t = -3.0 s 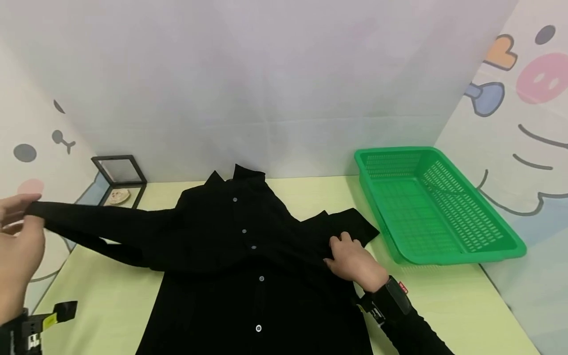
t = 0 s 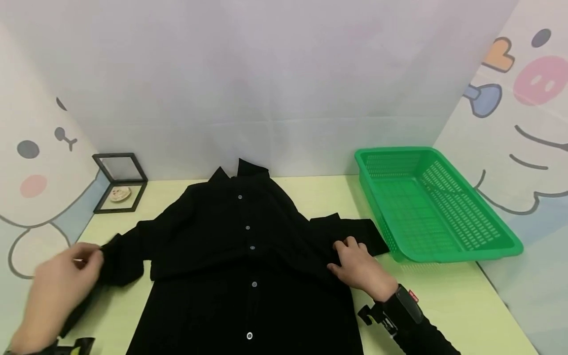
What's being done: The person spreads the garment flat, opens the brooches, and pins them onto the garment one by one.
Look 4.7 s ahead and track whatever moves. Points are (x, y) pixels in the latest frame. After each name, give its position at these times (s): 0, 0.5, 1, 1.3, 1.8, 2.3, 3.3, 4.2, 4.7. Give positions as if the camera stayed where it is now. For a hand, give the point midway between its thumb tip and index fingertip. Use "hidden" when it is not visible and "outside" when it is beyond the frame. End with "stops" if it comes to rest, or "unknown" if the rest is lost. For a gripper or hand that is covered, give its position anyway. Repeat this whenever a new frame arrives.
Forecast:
black button-up shirt: (253, 270) (253, 270) (242, 273) (239, 276) stops
left hand: (103, 252) (187, 268) (201, 288) (194, 263) (194, 208) (201, 209) (209, 245) (224, 237) (215, 208)
right hand: (335, 257) (324, 268) (351, 258) (338, 239) (308, 212) (307, 214) (307, 250) (300, 231) (294, 212)

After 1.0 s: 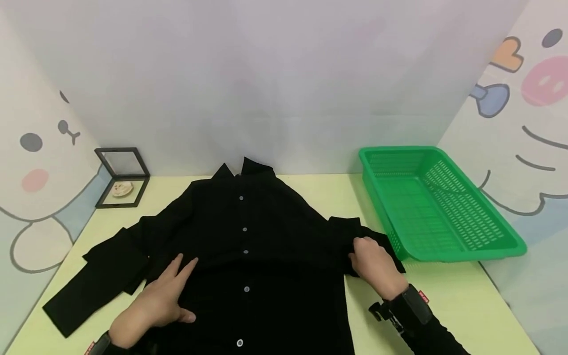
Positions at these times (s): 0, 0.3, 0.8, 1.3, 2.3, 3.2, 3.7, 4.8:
left hand: (204, 285) (197, 260) (198, 204) (204, 206) (213, 242) (227, 233) (218, 205) (225, 197)
right hand: (355, 256) (342, 238) (312, 210) (310, 212) (311, 248) (303, 229) (297, 210) (288, 196)

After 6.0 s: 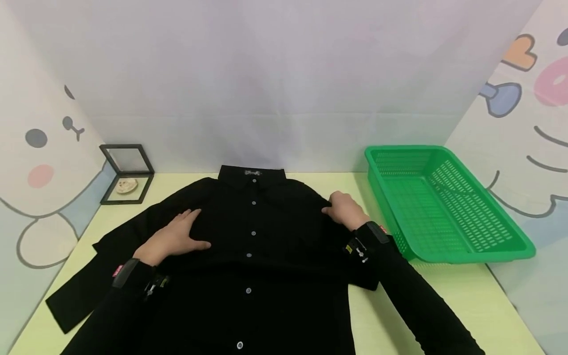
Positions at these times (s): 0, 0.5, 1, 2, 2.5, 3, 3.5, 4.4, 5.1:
black button-up shirt: (248, 273) (255, 274) stops
left hand: (211, 226) (224, 245) (232, 263) (222, 265) (179, 228) (169, 228) (169, 216) (225, 253) (178, 241)
right hand: (328, 212) (318, 221) (321, 243) unknown

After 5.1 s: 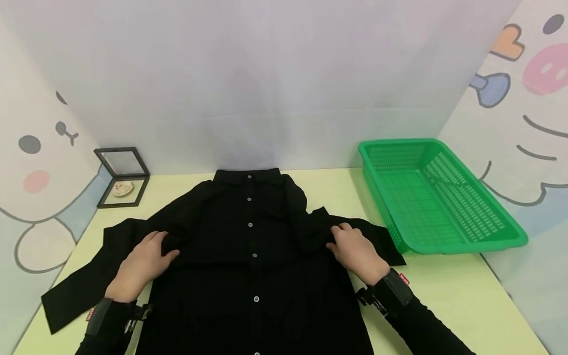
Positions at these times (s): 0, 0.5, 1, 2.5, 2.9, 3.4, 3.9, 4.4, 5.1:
left hand: (175, 242) (158, 243) unknown
right hand: (335, 240) (357, 239) (350, 238) (302, 275) (304, 262) (308, 262) (303, 258) unknown

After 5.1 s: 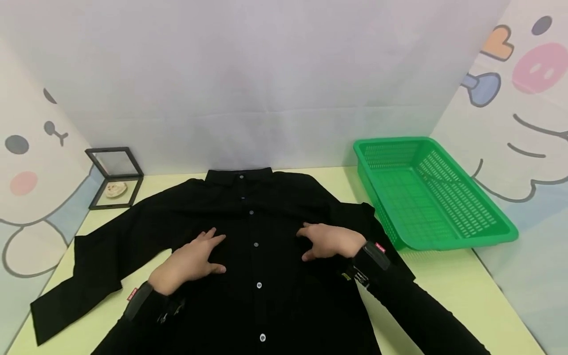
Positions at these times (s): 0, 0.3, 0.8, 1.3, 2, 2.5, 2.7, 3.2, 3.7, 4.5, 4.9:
black button-up shirt: (257, 264) (258, 257) (260, 264) (259, 253) (260, 253) (261, 254) (263, 255) (264, 256) (264, 257) stops
left hand: (231, 251) (230, 238) (223, 252) (222, 217) (209, 186) (223, 188) (229, 191) (222, 182) (219, 189) (222, 180) (222, 210)
right hand: (301, 243) (302, 234) (312, 245) (301, 204) (302, 176) (310, 191) (315, 194) (300, 176) (300, 188) (310, 178) (300, 201)

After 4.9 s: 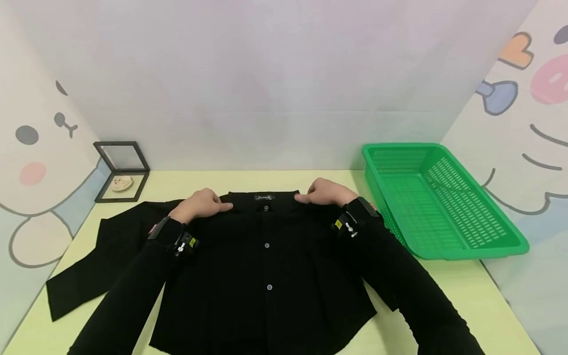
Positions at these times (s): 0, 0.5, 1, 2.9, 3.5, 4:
left hand: (227, 208) (229, 194) (216, 198) (181, 198) (172, 201) (182, 197)
right hand: (306, 203) (309, 185) (316, 198) (347, 190) (379, 168) (354, 188)

